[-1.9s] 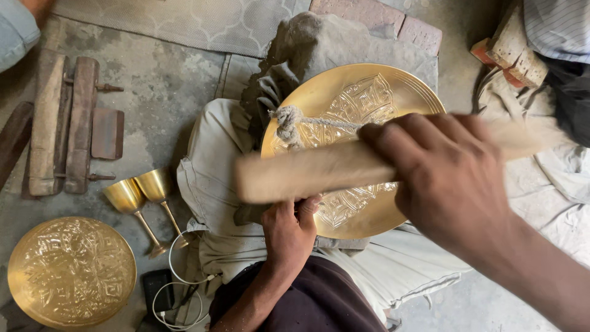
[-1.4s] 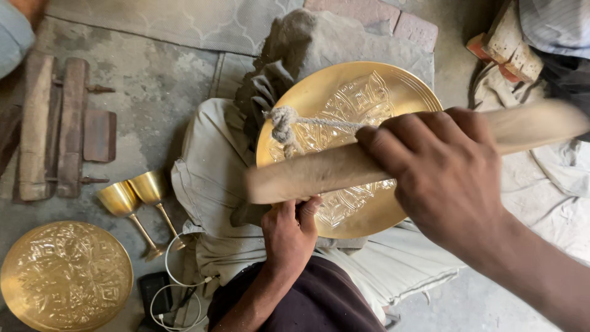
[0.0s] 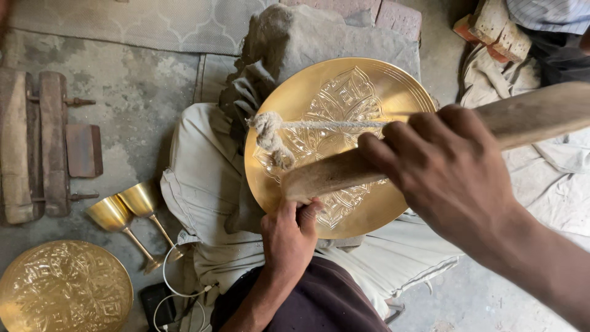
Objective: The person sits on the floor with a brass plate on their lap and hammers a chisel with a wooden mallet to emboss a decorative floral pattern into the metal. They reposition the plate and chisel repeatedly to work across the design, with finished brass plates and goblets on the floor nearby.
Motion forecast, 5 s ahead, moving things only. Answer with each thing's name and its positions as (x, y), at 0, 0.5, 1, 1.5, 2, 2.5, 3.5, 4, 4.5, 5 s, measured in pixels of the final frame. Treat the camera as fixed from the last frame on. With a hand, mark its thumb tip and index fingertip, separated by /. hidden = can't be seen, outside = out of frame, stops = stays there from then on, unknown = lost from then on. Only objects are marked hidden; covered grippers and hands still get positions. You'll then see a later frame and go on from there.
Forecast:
wooden mallet stick: (438, 140) (438, 137) (440, 144) (461, 186) (474, 241) (484, 187) (438, 196) (436, 195) (444, 177) (450, 182)
small chisel: (302, 204) (305, 199) (309, 197) (312, 197) (324, 166) (360, 168) (350, 177) (352, 173) (348, 177) (350, 178)
left hand: (318, 201)/(309, 198) (322, 199)/(310, 198) (326, 199)/(313, 195) (325, 194)/(318, 189) (340, 182)/(330, 172) (369, 185)/(358, 177) (355, 183)/(352, 178) (348, 183)/(352, 180) (346, 186)/(347, 183) (331, 183)/(347, 182)
right hand: (398, 148)/(372, 129) (401, 144)/(370, 127) (405, 153)/(385, 131) (441, 179)/(436, 157) (446, 237)/(451, 239) (447, 217)/(476, 198) (445, 199)/(459, 186) (442, 207)/(459, 197) (428, 213)/(454, 197) (436, 207)/(459, 198)

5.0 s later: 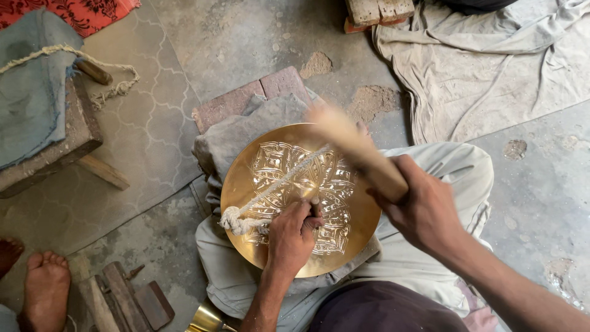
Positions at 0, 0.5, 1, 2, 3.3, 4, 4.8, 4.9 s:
wooden mallet stick: (373, 166) (365, 178) (376, 189) (372, 191) (406, 190) (392, 209) (461, 215) (465, 212)
small chisel: (316, 207) (317, 207) (318, 211) (316, 212) (319, 217) (320, 221) (240, 296) (244, 310)
left hand: (306, 219)/(315, 211) (311, 217)/(316, 211) (314, 219)/(317, 214) (310, 220)/(315, 215) (314, 226)/(315, 221) (312, 231)/(315, 224) (257, 289)/(247, 287) (261, 305)/(250, 301)
right hand: (377, 190)/(389, 172) (384, 191)/(390, 173) (382, 200)/(384, 178) (391, 204)/(391, 187) (397, 223)/(410, 204) (405, 230)/(411, 212) (443, 235)/(460, 227) (446, 235)/(461, 226)

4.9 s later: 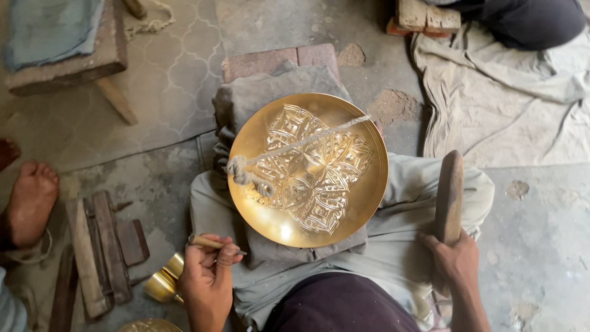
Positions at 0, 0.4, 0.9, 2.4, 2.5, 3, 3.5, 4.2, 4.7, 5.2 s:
wooden mallet stick: (448, 219) (460, 235) (479, 183) (376, 128) (387, 132) (408, 125) (415, 132) (376, 129) (376, 141) (411, 137)
small chisel: (215, 244) (289, 255) (329, 184) (318, 172) (318, 185) (329, 168) (340, 168) (323, 176) (317, 199) (306, 170)
left hand: (232, 245)/(223, 238) (303, 260)/(295, 252) (341, 190)/(333, 180) (333, 174)/(325, 172) (332, 175)/(324, 172) (339, 172)/(331, 171) (342, 177)/(340, 167) (334, 179)/(326, 179) (332, 191)/(325, 191) (321, 173)/(312, 174)
right hand: (424, 235)/(440, 233) (440, 254)/(453, 247) (450, 209)/(478, 200) (402, 136)/(392, 103) (395, 132)/(381, 112) (426, 124)/(407, 113) (432, 136)/(420, 126) (406, 130)/(390, 113) (382, 133)/(368, 123) (429, 137)/(412, 109)

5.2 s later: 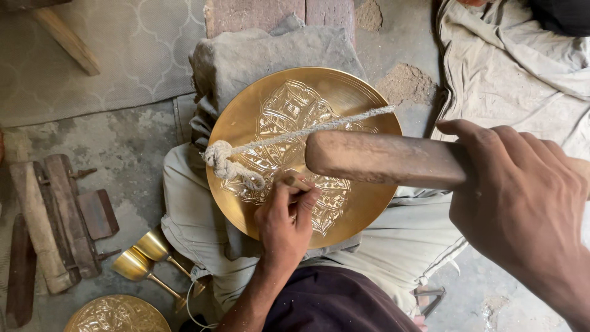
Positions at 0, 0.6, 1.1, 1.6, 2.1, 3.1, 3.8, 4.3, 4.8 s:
wooden mallet stick: (447, 166) (446, 154) (460, 167) (451, 180) (399, 157) (434, 143) (449, 157) (425, 158) (441, 158)
small chisel: (298, 184) (300, 203) (301, 203) (293, 192) (302, 190) (322, 181) (293, 177) (292, 183) (299, 188)
left hand: (316, 190)/(304, 188) (319, 195)/(308, 189) (317, 203)/(306, 197) (313, 199)/(301, 187) (320, 195)/(308, 192) (328, 192)/(320, 183) (310, 187)/(303, 182) (310, 191)/(298, 188) (312, 189)/(304, 182)
right hand: (472, 171)/(455, 127) (417, 154)/(395, 133) (421, 170)/(409, 143) (470, 184)/(456, 156) (431, 157)/(416, 134) (446, 168)/(434, 145) (452, 179)/(460, 151) (439, 162)/(428, 131) (427, 152)/(419, 134)

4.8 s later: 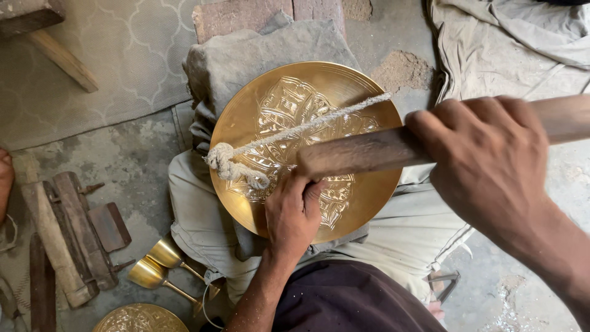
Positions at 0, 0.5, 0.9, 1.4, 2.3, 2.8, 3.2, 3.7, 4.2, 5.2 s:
wooden mallet stick: (447, 138) (443, 139) (363, 136) (372, 164) (438, 216) (383, 255) stops
small chisel: (309, 180) (314, 179) (297, 186) (248, 203) (152, 236) (148, 224) (145, 212) (93, 179) (305, 37) hidden
brass plate with floral pattern: (307, 153) (307, 153) (307, 153) (307, 153) (307, 153) (307, 153) (310, 166) (306, 166) (321, 169) (328, 163)
knotted white rope: (230, 154) (230, 154) (230, 154) (230, 154) (230, 154) (230, 154) (213, 179) (231, 159) stops
left hand: (322, 180)/(313, 174) (323, 180)/(315, 177) (316, 186)/(306, 184) (314, 198)/(306, 195) (182, 224)/(155, 224) (223, 202)/(201, 176) (169, 216)/(164, 202) (127, 187)/(123, 169) (315, 40)/(302, 46) (359, 298)/(353, 279)
right hand: (433, 131)/(424, 114) (429, 134)/(419, 118) (399, 138)/(388, 106) (372, 141)/(359, 124) (421, 238)/(449, 227) (404, 254)/(399, 236) (424, 223)/(422, 205) (399, 201)/(382, 200) (414, 204)/(397, 198) (374, 292)/(363, 257)

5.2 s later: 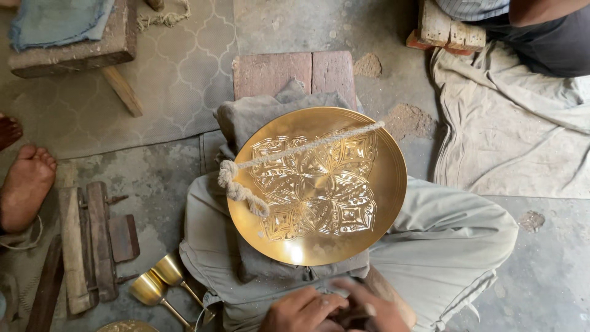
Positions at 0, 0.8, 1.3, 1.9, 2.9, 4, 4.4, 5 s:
wooden mallet stick: (389, 295) (389, 295) (389, 295) (389, 295) (389, 295) (386, 312) (509, 306) (438, 276)
small chisel: hidden (328, 246) (328, 243) (328, 244) (359, 305) (326, 219) (359, 225) hidden
left hand: (334, 316)/(330, 297) (297, 267)/(278, 244) (296, 267)/(279, 244) (296, 265)/(278, 244) (306, 293)/(300, 278) (334, 234)/(329, 223) (357, 241)/(366, 218) (352, 241)/(369, 233)
right hand: (352, 317)/(346, 283) (317, 247)/(314, 232) (320, 243)/(316, 229) (317, 245)/(314, 234) (337, 299)/(346, 291) (387, 303)/(390, 272) (455, 327)/(484, 312) (441, 280)/(449, 256)

